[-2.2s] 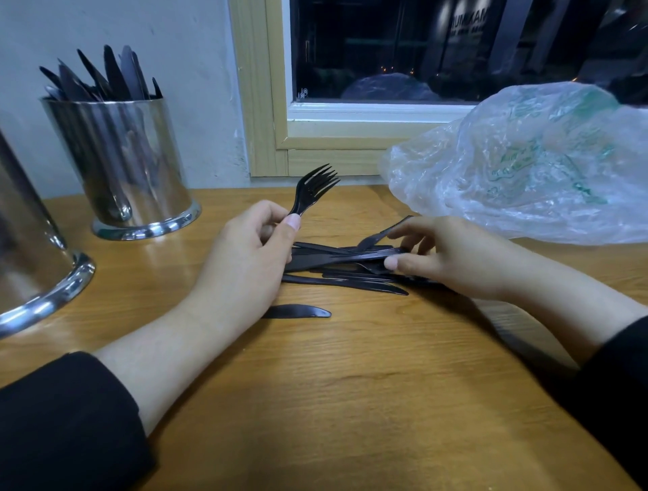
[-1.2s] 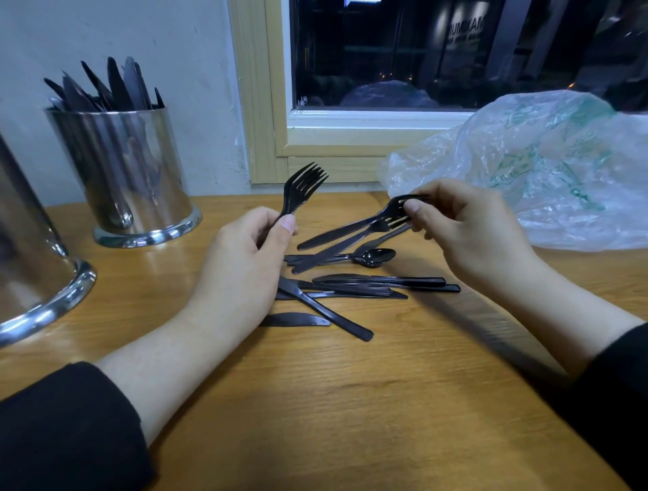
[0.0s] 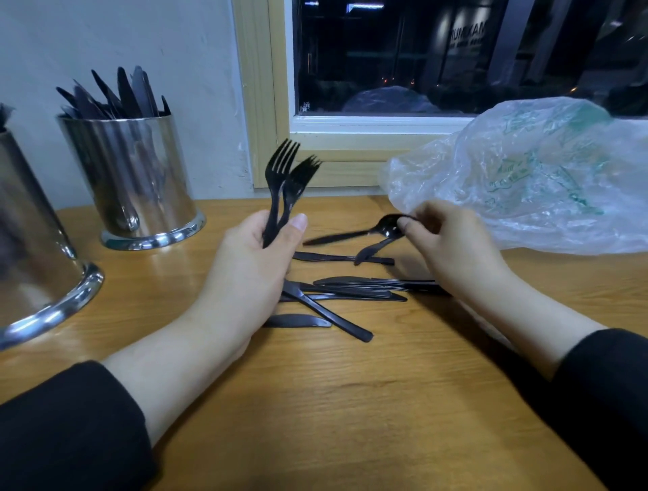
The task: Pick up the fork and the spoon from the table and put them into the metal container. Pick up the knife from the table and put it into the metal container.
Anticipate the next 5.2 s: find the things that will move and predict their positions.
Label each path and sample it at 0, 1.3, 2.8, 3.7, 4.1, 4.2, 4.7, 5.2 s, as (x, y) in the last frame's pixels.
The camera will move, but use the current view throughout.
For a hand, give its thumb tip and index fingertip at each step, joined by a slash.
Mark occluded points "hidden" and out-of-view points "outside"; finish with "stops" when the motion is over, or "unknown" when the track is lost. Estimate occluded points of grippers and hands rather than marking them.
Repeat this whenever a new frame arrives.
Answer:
black plastic fork: (287, 208) (305, 240) hidden outside outside outside outside outside
small bunch of black plastic forks: (274, 202) (293, 231) hidden outside outside outside outside hidden
black plastic spoon: (359, 233) (335, 234) outside outside stops
left hand: (297, 211)/(301, 242) (317, 247)/(321, 277) unknown
right hand: (402, 219)/(408, 230) (370, 209)/(352, 196) unknown

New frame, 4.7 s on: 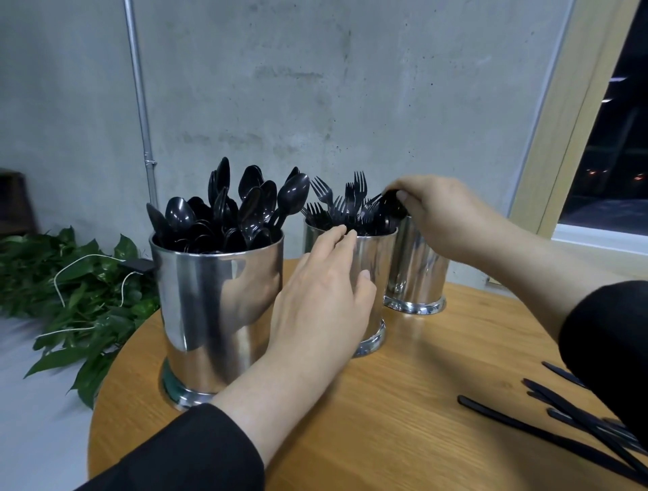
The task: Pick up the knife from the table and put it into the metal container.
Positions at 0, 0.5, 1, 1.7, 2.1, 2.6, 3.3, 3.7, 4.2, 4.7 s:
black plastic knife: (555, 439) (555, 439) (528, 440) (510, 347) (552, 345) (534, 318) (543, 323) (543, 328) (562, 338) (568, 338)
black plastic knife: (587, 424) (587, 424) (603, 445) (600, 431) (610, 370) (527, 311) (543, 319) (543, 325) hidden hidden
black plastic knife: hidden hidden hidden hidden hidden outside outside outside (605, 373) hidden
left hand: (364, 261)/(351, 215) (474, 339)/(471, 319) (564, 445)/(553, 440) (540, 358)/(550, 368) (590, 367)/(624, 383) (583, 342)/(607, 365) (579, 348)/(602, 362) (577, 354)/(602, 369) (615, 361)/(638, 388) (618, 371)/(643, 381)
right hand: (402, 191)/(387, 200) (531, 317)/(507, 291) outside outside outside outside outside outside outside outside

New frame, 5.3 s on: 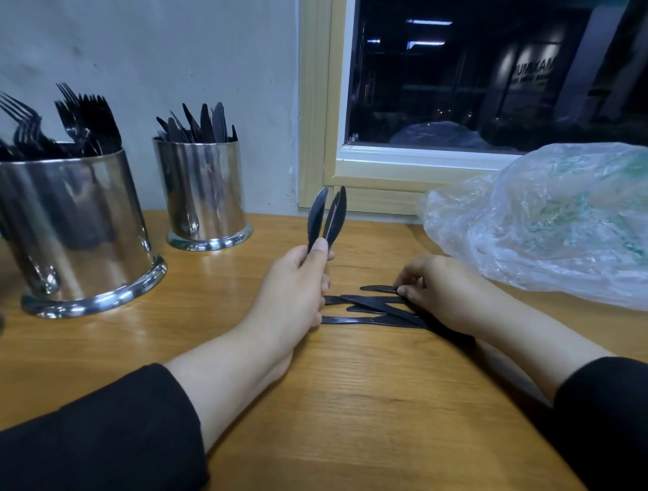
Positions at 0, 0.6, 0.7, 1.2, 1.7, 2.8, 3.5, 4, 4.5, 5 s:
black plastic knife: (321, 238) (316, 243) (318, 243) (317, 242) (303, 235) (290, 231) (287, 235) (291, 239) (291, 234) (269, 222)
black plastic knife: (403, 291) (403, 286) (399, 285) (400, 264) (310, 231) hidden hidden hidden hidden hidden
black plastic knife: (395, 311) (395, 311) (395, 311) (395, 311) (383, 310) (298, 221) hidden hidden hidden hidden
black plastic knife: (373, 311) (373, 311) (373, 311) (373, 311) (373, 311) (373, 311) (411, 313) (411, 303) (313, 276) (263, 210)
pair of black plastic knives: (370, 320) (370, 320) (370, 320) (370, 320) (370, 320) (370, 320) (370, 320) (370, 320) (370, 320) (341, 299)
left hand: (321, 237)/(338, 251) (331, 243)/(331, 265) (331, 243)/(333, 263) (335, 244)/(343, 267) (328, 238)/(327, 257) (321, 230)/(316, 261) (312, 233)/(325, 266) (316, 239)/(330, 268) (322, 227)/(333, 254) (287, 211)/(293, 230)
right hand: (398, 285)/(397, 290) (397, 280)/(401, 288) (403, 278)/(410, 288) (401, 231)/(396, 249) (371, 281)/(380, 289) (384, 287)/(397, 290) (411, 308)/(406, 305) (405, 301)/(412, 298) (365, 261)/(355, 261) (353, 295)/(336, 275)

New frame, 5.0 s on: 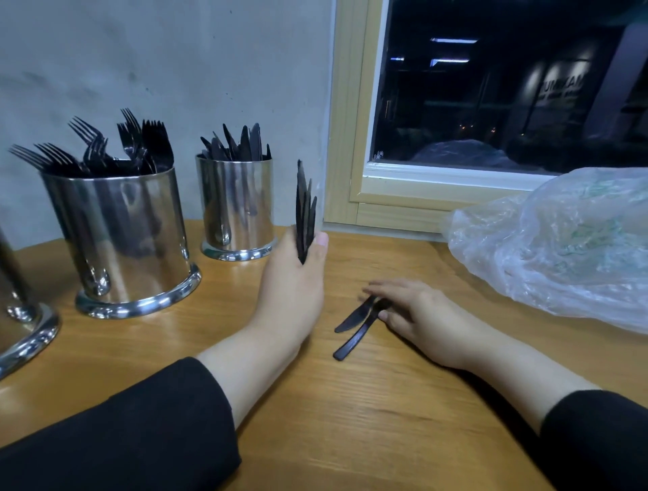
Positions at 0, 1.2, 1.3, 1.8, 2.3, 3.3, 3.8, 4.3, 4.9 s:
black plastic knife: (304, 238) (303, 243) (299, 243) (329, 244) (361, 279) (337, 254) (347, 263) (332, 218) (296, 87)
pair of black plastic knives: (371, 315) (384, 319) (380, 317) (385, 294) (398, 307) (358, 254) (346, 261) hidden hidden
left hand: (320, 228)/(326, 246) (319, 237)/(331, 255) (313, 235)/(327, 252) (340, 233)/(345, 266) (384, 279)/(352, 283) (371, 249)/(365, 263) (367, 290)/(387, 306) (325, 244)/(324, 249) (235, 171)/(227, 146)
right hand: (379, 311)/(362, 290) (386, 324)/(393, 324) (384, 320)/(392, 319) (384, 287)/(392, 293) (385, 279)/(389, 286) (358, 281)/(357, 289) (333, 251)/(365, 197) (307, 170)/(321, 208) (291, 42)/(297, 68)

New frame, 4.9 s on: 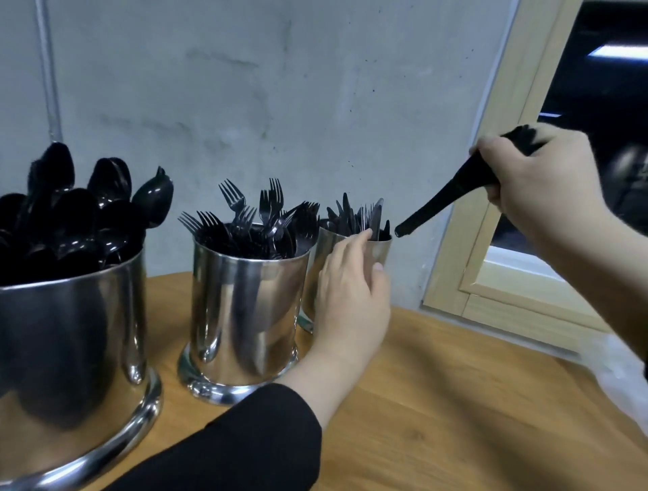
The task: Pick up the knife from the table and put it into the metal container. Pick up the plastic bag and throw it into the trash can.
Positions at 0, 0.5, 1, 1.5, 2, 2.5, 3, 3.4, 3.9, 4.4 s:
black plastic knife: (464, 182) (392, 211) (372, 224) (372, 224) hidden hidden hidden hidden hidden hidden
clear plastic bag with green print: (618, 375) (618, 375) (618, 375) (618, 375) outside outside outside outside hidden hidden
left hand: (377, 262)/(366, 229) (378, 266)/(360, 220) (439, 307)/(438, 273) outside outside outside outside unknown
right hand: (482, 142)/(475, 166) (390, 186)/(398, 199) (455, 238)/(452, 255) outside outside outside outside unknown

